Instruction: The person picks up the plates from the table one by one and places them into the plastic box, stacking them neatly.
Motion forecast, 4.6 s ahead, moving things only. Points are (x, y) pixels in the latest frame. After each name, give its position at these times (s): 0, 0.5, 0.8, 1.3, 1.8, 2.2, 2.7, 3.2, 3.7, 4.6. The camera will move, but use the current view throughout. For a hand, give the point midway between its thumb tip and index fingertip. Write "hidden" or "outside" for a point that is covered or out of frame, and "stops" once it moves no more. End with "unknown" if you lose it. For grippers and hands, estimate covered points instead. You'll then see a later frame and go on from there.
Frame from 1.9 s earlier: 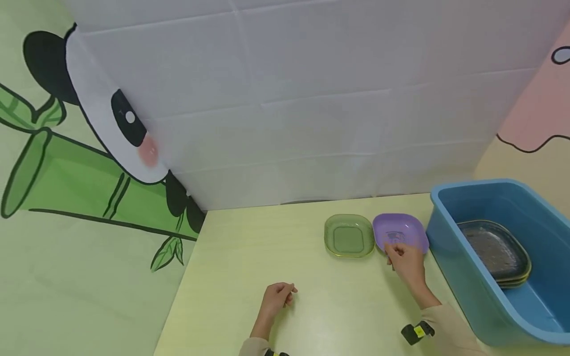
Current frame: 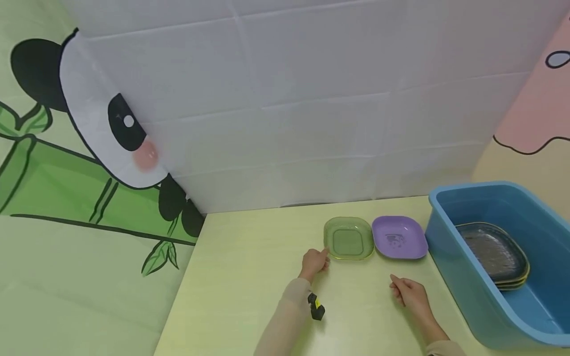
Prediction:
translucent green square plate: (348, 238) (348, 238) (347, 245) (347, 245) (337, 243) (330, 242) (327, 243) (322, 255) (325, 264) (345, 260)
left hand: (321, 254) (321, 254) (319, 262) (320, 263) (312, 263) (301, 263) (298, 268) (294, 281) (295, 290) (283, 284)
right hand: (382, 280) (380, 282) (377, 295) (379, 295) (380, 292) (376, 291) (364, 279) (345, 282) (342, 288) (359, 283)

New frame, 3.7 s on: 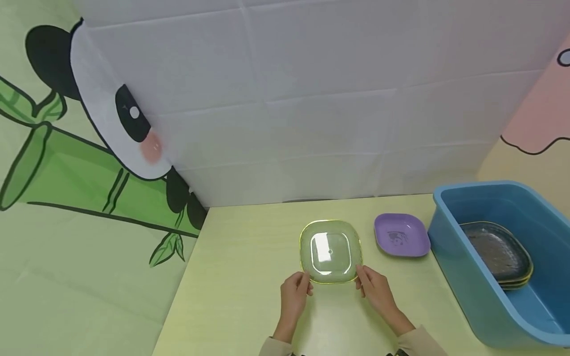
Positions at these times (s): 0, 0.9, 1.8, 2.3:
translucent green square plate: (330, 252) (349, 248) (381, 228) (389, 218)
left hand: (302, 277) (290, 271) stops
right hand: (348, 274) (364, 269) (399, 251) (411, 239)

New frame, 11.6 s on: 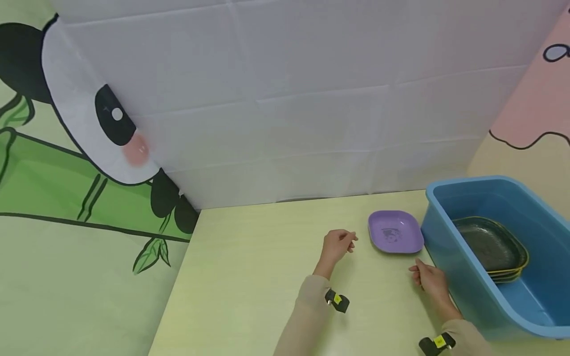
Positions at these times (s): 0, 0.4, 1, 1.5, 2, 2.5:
purple square plate: (395, 231) (395, 231) (397, 232) (396, 232) (373, 248) hidden
left hand: (347, 237) (360, 241) (370, 248) (369, 248) (345, 263) unknown
right hand: (403, 265) (401, 268) (401, 270) (403, 270) (398, 280) unknown

